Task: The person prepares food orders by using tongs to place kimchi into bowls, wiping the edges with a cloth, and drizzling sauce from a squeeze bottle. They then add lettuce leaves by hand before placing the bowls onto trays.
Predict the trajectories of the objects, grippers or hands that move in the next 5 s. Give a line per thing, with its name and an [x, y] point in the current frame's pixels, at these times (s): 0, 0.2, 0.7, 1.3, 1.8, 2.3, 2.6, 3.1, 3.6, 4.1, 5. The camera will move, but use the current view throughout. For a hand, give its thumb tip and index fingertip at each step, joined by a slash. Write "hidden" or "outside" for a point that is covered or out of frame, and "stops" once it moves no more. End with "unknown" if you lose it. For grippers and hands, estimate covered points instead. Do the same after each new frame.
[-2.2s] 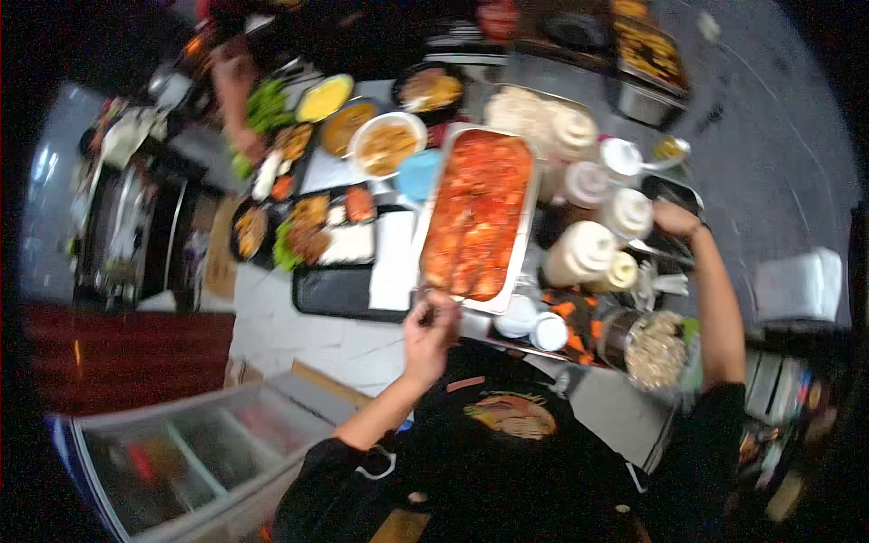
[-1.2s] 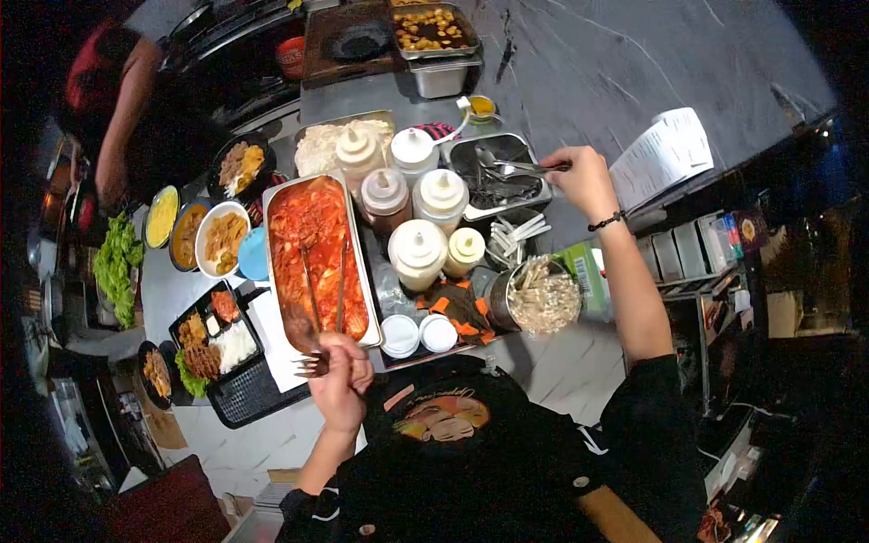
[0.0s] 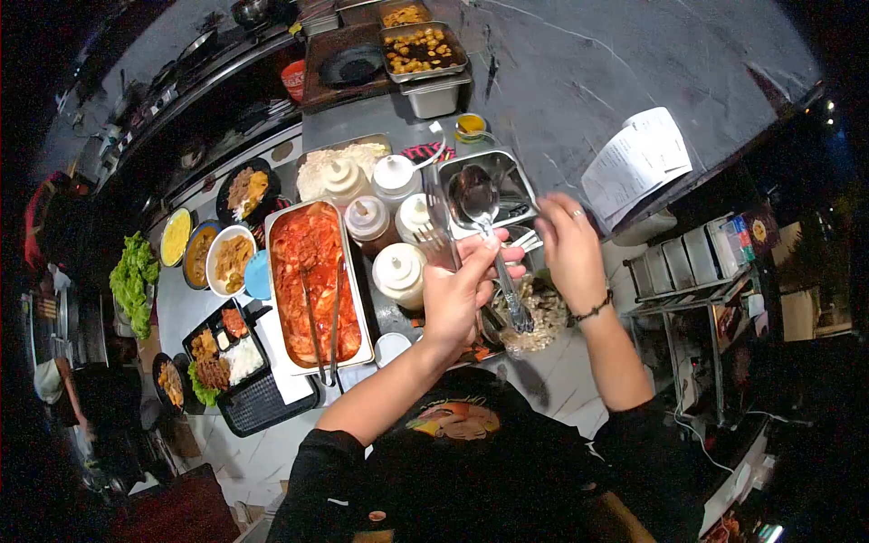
metal fork: [440, 255] [455, 273] [417, 336] [439, 320] [280, 385] [298, 342] [288, 344] [281, 345] [275, 346] [272, 353] [276, 361]
metal spoon: [490, 242] [506, 262] [450, 333] [401, 322] [262, 387] [290, 346] [287, 346] [286, 341] [283, 344] [279, 351] [275, 353]
metal fork: [437, 206] [468, 221] [503, 141] hidden hidden hidden hidden hidden hidden hidden hidden
bunch of wooden chopsticks: hidden hidden hidden hidden hidden hidden hidden hidden hidden [669, 382] [524, 401]
left hand: [490, 236]/[501, 234] [502, 267]/[514, 264] [442, 339]/[458, 341] [383, 339]/[393, 340] [253, 397]/[258, 396] [280, 362]/[294, 361] [270, 364]/[274, 355] [288, 365]/[283, 351] [302, 377]/[288, 357] [295, 388]/[280, 378] [425, 463]/[421, 425]
right hand: [553, 222]/[549, 200] [517, 185]/[500, 171] [509, 102]/[504, 106] [415, 311]/[428, 296] [279, 426]/[277, 403] [283, 370]/[288, 368] [278, 367]/[285, 361] [294, 398]/[295, 385] [533, 280]/[541, 266] [537, 272]/[544, 253] [467, 464]/[459, 467]

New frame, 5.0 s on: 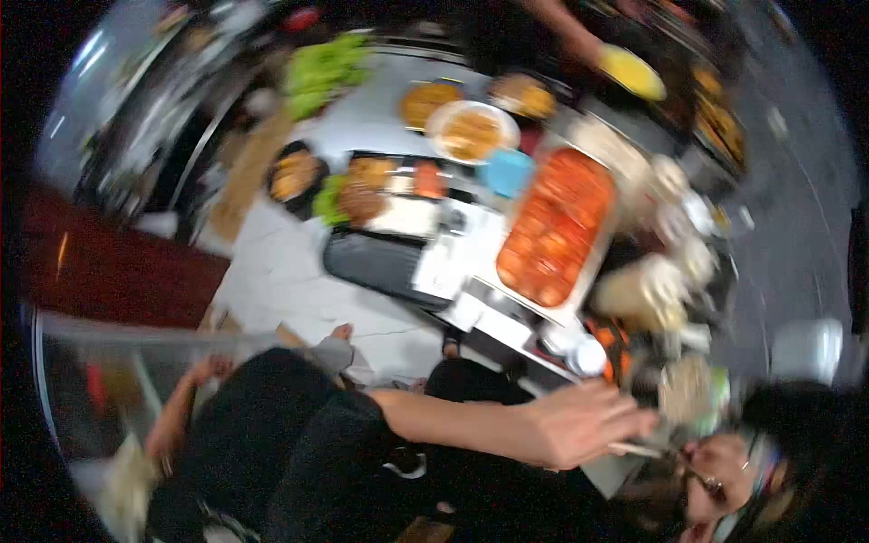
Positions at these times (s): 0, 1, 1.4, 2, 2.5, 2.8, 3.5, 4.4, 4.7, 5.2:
paper-wrapped chopsticks: hidden hidden [407, 251] [448, 259] [429, 256] stops
bunch of wooden chopsticks: [638, 449] [128, 139] hidden hidden hidden hidden hidden hidden hidden hidden
metal tongs: [532, 258] [532, 258] [532, 258] [532, 258] [532, 258] [532, 258] [532, 258] [601, 217] [599, 219] [592, 241]
left hand: [607, 451]/[642, 416] [146, 139]/[149, 145] [398, 254]/[411, 284] [339, 262]/[336, 252] [329, 256]/[328, 235] [322, 245]/[325, 224] [310, 224]/[307, 207] [346, 246]/[341, 227] [330, 226]/[327, 206] [318, 198]/[314, 182]
right hand: [685, 465]/[693, 462] [580, 346]/[648, 288] [404, 312]/[413, 298] [442, 297]/[451, 303] [438, 277]/[451, 281] [433, 265]/[441, 274] [644, 300]/[663, 304] [611, 233]/[624, 242] [607, 236]/[623, 245] [594, 258]/[616, 268]

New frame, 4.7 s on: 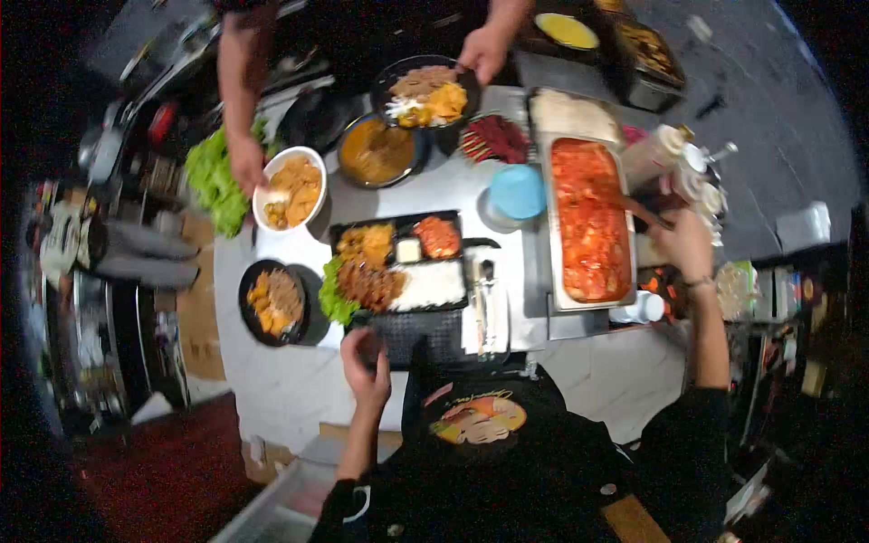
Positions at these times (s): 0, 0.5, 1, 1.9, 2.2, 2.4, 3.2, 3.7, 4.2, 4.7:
metal tongs: [629, 206] [642, 235] [621, 215] [658, 225] [660, 228] [648, 244] [650, 237] [654, 230] [650, 232] [670, 242]
black bowl of beef and rice: [274, 301] [274, 301] [274, 301] [274, 301] [274, 301] [274, 301] [274, 301] [274, 301] [261, 311] [461, 236]
left hand: [380, 346]/[365, 330] [346, 325]/[328, 311] [362, 342]/[342, 329] [395, 311]/[374, 292] [412, 310]/[392, 290] [432, 313]/[414, 289] [405, 317]/[387, 296] [280, 340]/[269, 351] [263, 352]/[257, 345] [433, 300]/[397, 270]
right hand: [654, 226]/[665, 226] [664, 258]/[676, 254] [654, 235]/[659, 231] [687, 259]/[687, 243] [692, 256]/[692, 241] [686, 270]/[689, 252] [682, 262]/[682, 253] [690, 265]/[686, 263] [684, 271]/[681, 279] [706, 307]/[698, 291]

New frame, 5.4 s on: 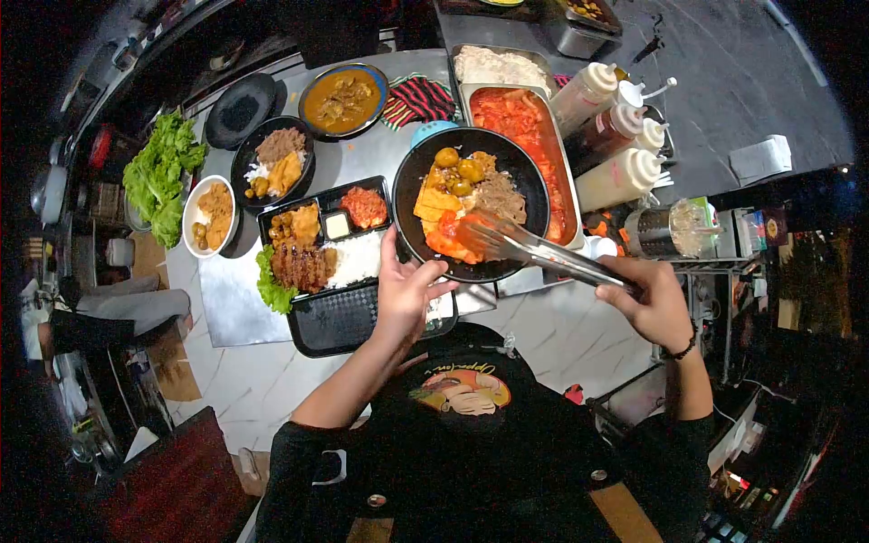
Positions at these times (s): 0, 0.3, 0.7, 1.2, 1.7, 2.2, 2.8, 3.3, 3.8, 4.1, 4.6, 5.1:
metal tongs: [546, 254] [541, 248] [505, 227] [500, 227] [568, 196] [627, 182] [536, 220] [589, 183] [577, 205] [548, 214] [547, 192] [545, 181]
black bowl of beef and rice: [471, 204] [464, 209] [463, 220] [461, 222] [407, 232] [436, 204] [453, 214] [250, 277] [221, 322] [225, 306] stops
left hand: [440, 260]/[403, 220] [429, 267]/[391, 225] [425, 277]/[389, 230] [426, 281]/[389, 232] [378, 290]/[344, 252] [408, 263]/[373, 225] [420, 277]/[381, 232] [257, 346]/[228, 325] [231, 358]/[220, 356] [226, 343]/[224, 340] [192, 239]/[191, 214] [186, 242]/[186, 221]
right hand: [600, 291]/[604, 263] [601, 281]/[604, 251] [579, 255]/[572, 224] [572, 257]/[565, 230] [600, 221]/[606, 211] [677, 223]/[677, 202] [605, 239]/[597, 212] [626, 217]/[634, 197] [608, 226]/[624, 209] [570, 241]/[591, 224] [582, 216]/[600, 214] [579, 205]/[586, 202]

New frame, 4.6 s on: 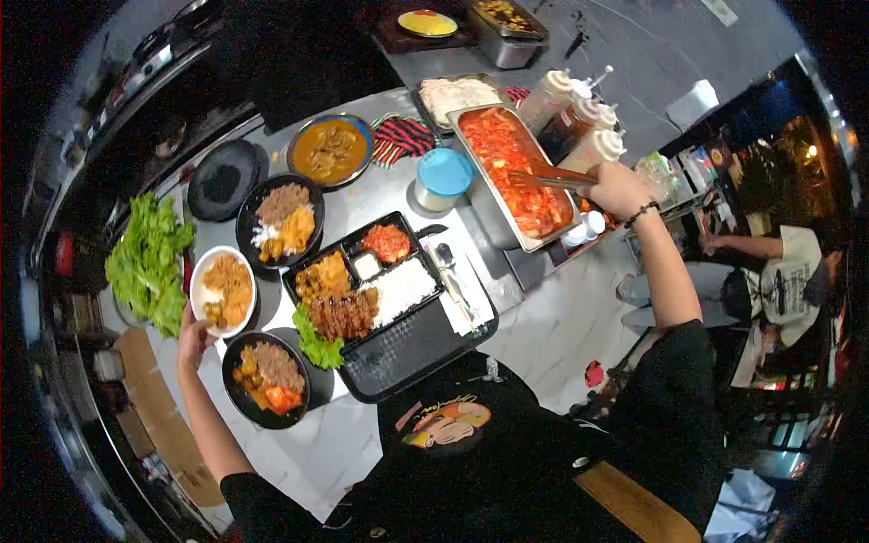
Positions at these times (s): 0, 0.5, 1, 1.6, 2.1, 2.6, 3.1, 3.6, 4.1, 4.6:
metal tongs: [554, 179] [543, 174] [584, 167] [622, 144] [579, 199] [590, 200] [585, 213] [544, 194] [564, 176] [559, 181]
white bowl of food: [224, 291] [212, 290] [243, 263] [526, 219] [550, 215] [548, 228] [529, 239] [480, 247] [197, 288] [209, 293]
left hand: [207, 317]/[197, 291] [201, 321]/[193, 299] [211, 314]/[190, 280] [494, 227]/[474, 195] [521, 219]/[501, 184] [519, 237]/[494, 203] [492, 255]/[473, 213] [435, 273]/[419, 224] [191, 333]/[170, 307] [204, 327]/[190, 312]
right hand: [587, 188]/[597, 184] [575, 184]/[578, 181] [618, 192]/[612, 188] [662, 173]/[650, 168] [622, 212]/[611, 205] [636, 210]/[627, 191] [633, 218]/[623, 197] [605, 214]/[595, 197] [603, 208]/[595, 199] [591, 211]/[586, 205]

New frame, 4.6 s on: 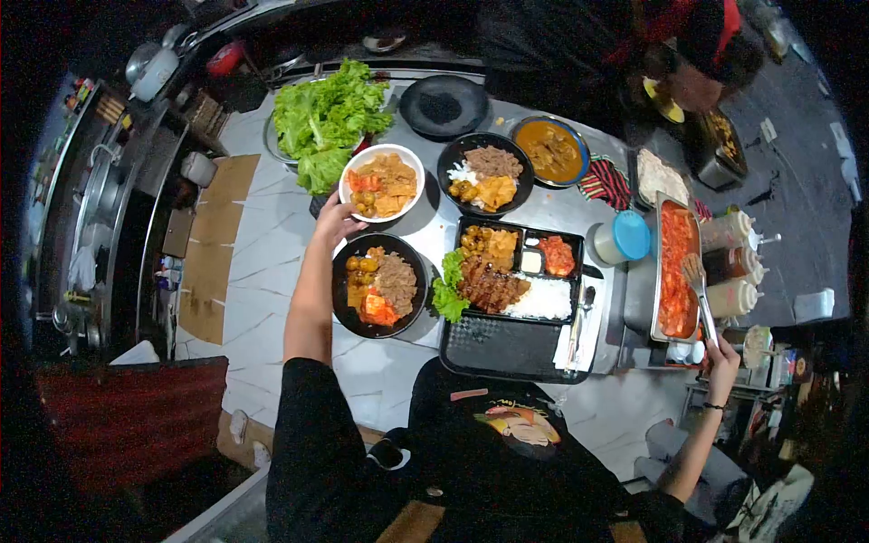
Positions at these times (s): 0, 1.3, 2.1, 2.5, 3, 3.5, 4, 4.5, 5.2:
metal tongs: [703, 301] [724, 301] [719, 300] [727, 296] [736, 285] [717, 292] [706, 307] [755, 310] [711, 298]
black bowl of beef and rice: [485, 174] [481, 159] [671, 293] [675, 295] [675, 283] [673, 284] [636, 272] [658, 280] [659, 278]
left hand: [356, 206]/[348, 184] [448, 170]/[444, 170] [651, 283]/[649, 268] [650, 291]/[649, 273] [647, 287]/[647, 271] [648, 285]/[647, 268] [606, 278]/[604, 253] [632, 281]/[633, 262] [631, 284]/[630, 266]
right hand: [710, 339]/[709, 333] [737, 333]/[735, 325] [743, 328]/[737, 320] [746, 327]/[747, 312] [750, 318]/[753, 304] [735, 320]/[737, 309] [718, 327]/[720, 327] [764, 338]/[766, 327] [732, 325]/[730, 311]

